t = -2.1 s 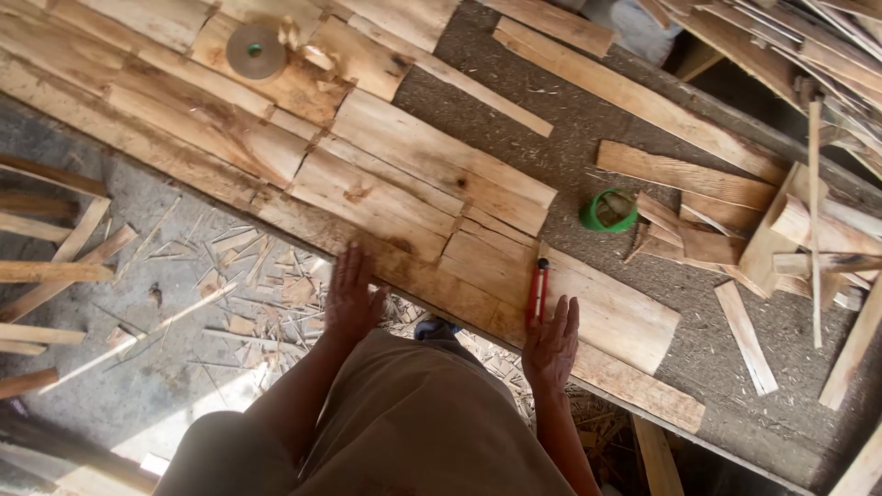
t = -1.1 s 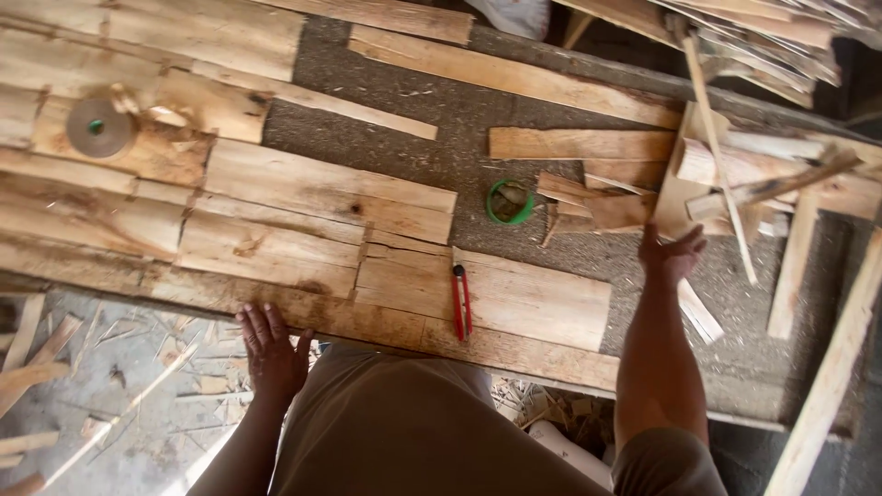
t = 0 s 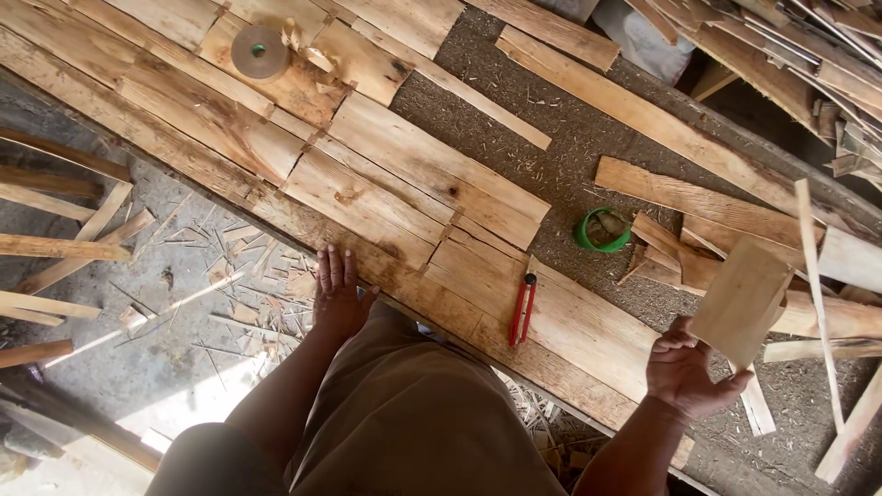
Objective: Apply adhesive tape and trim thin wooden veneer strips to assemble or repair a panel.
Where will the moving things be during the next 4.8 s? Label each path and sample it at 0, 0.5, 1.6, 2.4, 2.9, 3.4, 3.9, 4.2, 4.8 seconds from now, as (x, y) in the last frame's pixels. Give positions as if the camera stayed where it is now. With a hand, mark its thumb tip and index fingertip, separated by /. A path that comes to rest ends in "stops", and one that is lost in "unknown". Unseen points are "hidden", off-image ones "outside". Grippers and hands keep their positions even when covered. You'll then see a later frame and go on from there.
wide rectangular veneer piece: (741, 303) (730, 286) (404, 179) (421, 188) (430, 157) (464, 121) stops
left hand: (378, 289)/(347, 251) (359, 288)/(342, 255) (385, 194)/(386, 188) (394, 196)/(386, 205) (406, 167)/(401, 172) (371, 110)/(378, 97) (383, 114)/(386, 98) (379, 118)/(393, 103) (380, 120)/(394, 103)
right hand: (751, 365)/(715, 321) (706, 381)/(665, 313) (478, 247)/(483, 238) (476, 258)/(490, 249) (496, 221)/(502, 214) (524, 173)/(529, 174) (518, 162)/(524, 162) stops

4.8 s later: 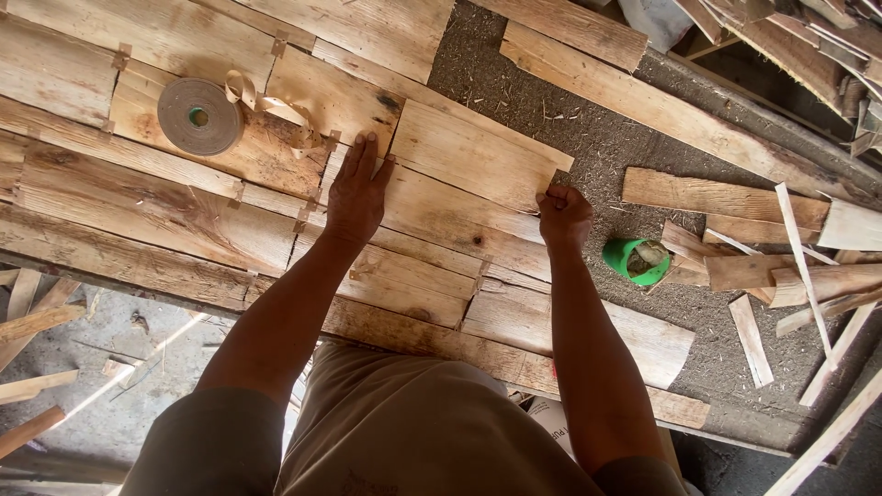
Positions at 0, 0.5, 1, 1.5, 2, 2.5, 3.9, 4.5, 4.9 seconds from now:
wide rectangular veneer piece: (473, 156) (473, 156) (470, 156) (480, 155) (556, 211) (523, 216) (477, 171) (473, 159) (471, 159)
right hand: (538, 196)/(548, 192) (537, 196)/(547, 193) (537, 196)/(546, 192) (547, 194)/(555, 194) (628, 138)/(652, 121) (569, 211)/(580, 205) (548, 196)/(548, 196) (543, 186)/(553, 183) (546, 184)/(552, 178)

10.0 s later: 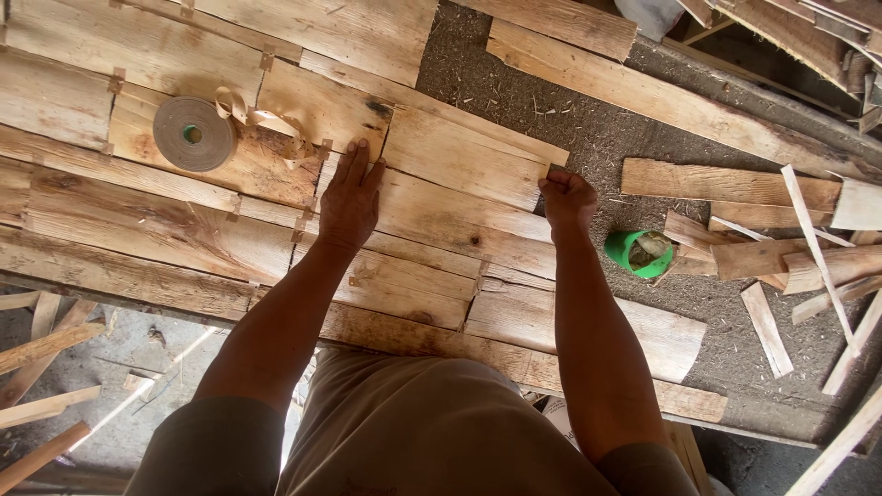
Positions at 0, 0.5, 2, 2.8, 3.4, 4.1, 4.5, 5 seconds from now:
right hand: (541, 181)/(548, 177) (538, 182)/(545, 177) (543, 186)/(545, 178) (558, 173)/(567, 162) (565, 161)/(564, 150) (565, 151)/(568, 143) (564, 156)/(578, 138) (540, 173)/(544, 192)

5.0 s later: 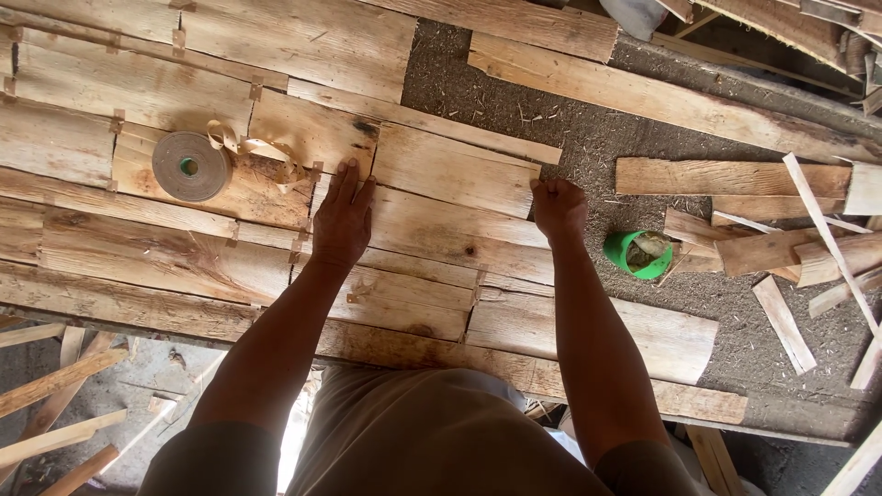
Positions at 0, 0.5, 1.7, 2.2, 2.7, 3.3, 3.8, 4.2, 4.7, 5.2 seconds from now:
wide rectangular veneer piece: (455, 169) (454, 170) (453, 171) (453, 169) (457, 162) (457, 162) (457, 162) (457, 162) (457, 162) (464, 153)
red utility knife: hidden hidden hidden hidden hidden (586, 356) (602, 384) (568, 364) (533, 326) (533, 326)
left hand: (369, 198)/(371, 177) (367, 199)/(371, 176) (370, 198)/(370, 179) (369, 197)/(369, 177) (369, 193)/(362, 173) (362, 183)/(361, 186) (357, 179)/(361, 173) (359, 184)/(359, 183) stops
right hand: (534, 181)/(539, 199) (533, 177)/(539, 194) (531, 180)/(539, 193) (535, 180)/(540, 192) (561, 250)/(562, 245) (574, 334)/(588, 328) (584, 334)/(597, 336) (562, 321)/(570, 312) (542, 235)/(560, 229) (520, 175)/(556, 165)

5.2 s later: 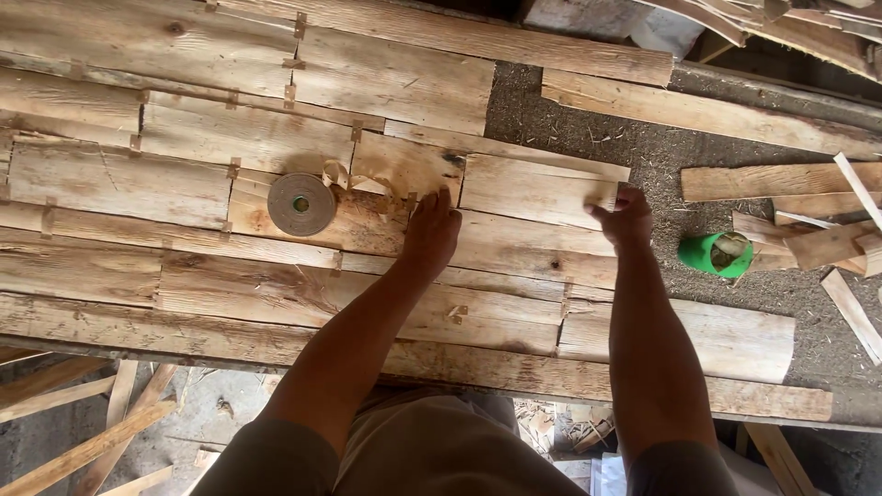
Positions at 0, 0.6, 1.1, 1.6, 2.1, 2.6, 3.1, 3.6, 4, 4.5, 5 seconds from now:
wide rectangular veneer piece: (540, 192) (605, 182) (581, 267) (531, 257) (530, 240) (542, 187) stops
left hand: (451, 224)/(447, 219) (451, 224)/(447, 220) (450, 227)/(448, 221) (450, 224)/(451, 217) (449, 225)/(452, 212) (452, 226)/(457, 201) stops
right hand: (585, 207)/(616, 197) (587, 284)/(593, 256) (484, 268)/(476, 263) (528, 307)/(564, 255) (542, 291)/(563, 230) (545, 225)/(534, 173) (540, 224)/(530, 173) (618, 193)/(621, 187) (623, 186)/(621, 180) (627, 181)/(624, 172) (626, 188)/(628, 186)

